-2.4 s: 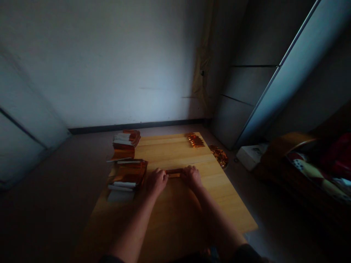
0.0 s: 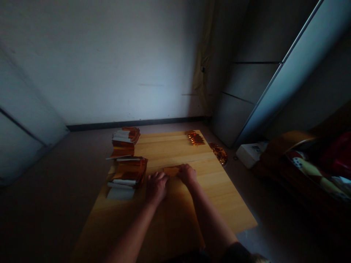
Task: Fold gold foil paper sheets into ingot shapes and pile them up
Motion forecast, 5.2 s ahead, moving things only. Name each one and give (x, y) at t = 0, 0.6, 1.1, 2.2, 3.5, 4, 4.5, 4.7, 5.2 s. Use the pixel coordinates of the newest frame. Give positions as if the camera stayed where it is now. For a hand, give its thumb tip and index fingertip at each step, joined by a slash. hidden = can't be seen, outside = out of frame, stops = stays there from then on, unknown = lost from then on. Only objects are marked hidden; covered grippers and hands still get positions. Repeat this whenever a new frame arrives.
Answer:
left hand: (165, 182)/(170, 178) (165, 182)/(170, 177) (168, 178)/(169, 178) (161, 175)/(164, 175) (167, 174)/(169, 172) (169, 178)/(171, 173) (169, 181)/(172, 180) (169, 180)/(170, 182) (167, 179)/(167, 165)
right hand: (179, 174)/(180, 171) (188, 170)/(187, 172) (176, 172)/(172, 172) (177, 173)/(173, 172) (182, 175)/(181, 166) (181, 175)/(181, 168) (180, 172)/(180, 170) (181, 176)/(180, 172) (182, 174)/(180, 172)

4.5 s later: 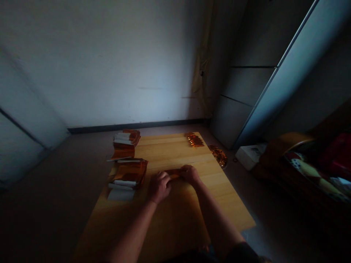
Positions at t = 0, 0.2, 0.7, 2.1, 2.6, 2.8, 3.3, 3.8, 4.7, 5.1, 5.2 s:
gold foil paper sheet: (174, 174) (174, 175) (173, 176) (174, 180) (175, 180) (174, 179) (174, 182) (173, 184) (177, 183) stops
left hand: (169, 183)/(172, 182) (169, 181)/(170, 184) (167, 180)/(167, 167) (162, 188)/(168, 186) (169, 182)/(168, 186) (169, 182)/(170, 185) (169, 183)/(171, 185) (167, 186)/(171, 184) stops
right hand: (180, 174)/(179, 172) (181, 177)/(180, 174) (182, 176)/(180, 174) (183, 183)/(182, 183) (179, 177)/(178, 169) (178, 177)/(178, 171) (176, 175)/(175, 176) (175, 181)/(174, 181) (185, 185)/(182, 180) (178, 195)/(175, 183) (182, 194)/(178, 183)

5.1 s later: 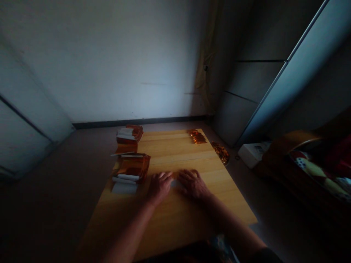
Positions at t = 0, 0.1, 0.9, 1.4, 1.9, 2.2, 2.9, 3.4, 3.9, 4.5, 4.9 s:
left hand: (168, 182)/(173, 181) (170, 183)/(174, 181) (172, 181)/(173, 178) (173, 180)/(173, 180) (174, 180)/(173, 179) (172, 182)/(173, 179) (175, 179)/(174, 175) (175, 179)/(174, 174) (174, 179)/(173, 173) (174, 180)/(173, 174) (171, 181)/(173, 176)
right hand: (180, 190)/(177, 178) (183, 189)/(180, 178) (180, 183)/(181, 179) (181, 180)/(181, 181) (180, 179)/(181, 178) (180, 178)/(182, 177) (183, 178)/(181, 177) (183, 177)/(181, 174) (180, 176)/(181, 173) (180, 177)/(181, 173) (183, 177)/(182, 176)

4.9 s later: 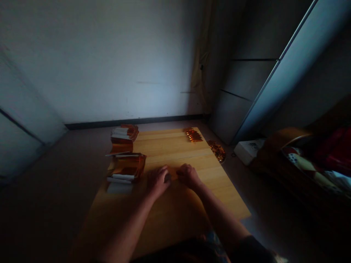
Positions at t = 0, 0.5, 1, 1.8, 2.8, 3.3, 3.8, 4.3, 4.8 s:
left hand: (167, 179)/(169, 175) (165, 178)/(170, 179) (167, 186)/(172, 180) (170, 181)/(171, 184) (168, 182)/(172, 182) (168, 181)/(170, 182) (165, 185)/(170, 184) (163, 187)/(172, 183) (163, 189)/(170, 186)
right hand: (180, 175)/(178, 174) (175, 181)/(175, 181) (176, 182)/(175, 181) (178, 182)/(173, 179) (176, 180)/(172, 177) (175, 182)/(171, 178) (174, 184)/(172, 181) stops

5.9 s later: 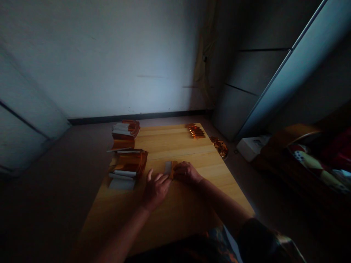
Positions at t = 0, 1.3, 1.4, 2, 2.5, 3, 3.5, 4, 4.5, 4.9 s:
left hand: (168, 183)/(173, 181) (166, 186)/(172, 180) (166, 186)/(172, 180) (167, 186)/(173, 180) (167, 187)/(173, 181) (166, 178)/(167, 179) (162, 175)/(166, 175) stops

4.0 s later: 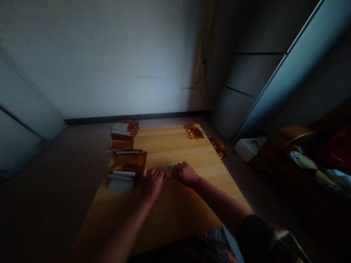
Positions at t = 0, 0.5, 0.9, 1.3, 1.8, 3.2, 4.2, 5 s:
left hand: (165, 175)/(166, 174) (167, 176)/(166, 174) (164, 176)/(165, 173) (163, 177)/(165, 174) (161, 175)/(164, 176) (162, 179)/(164, 178) (161, 186)/(168, 180) (164, 185)/(169, 177)

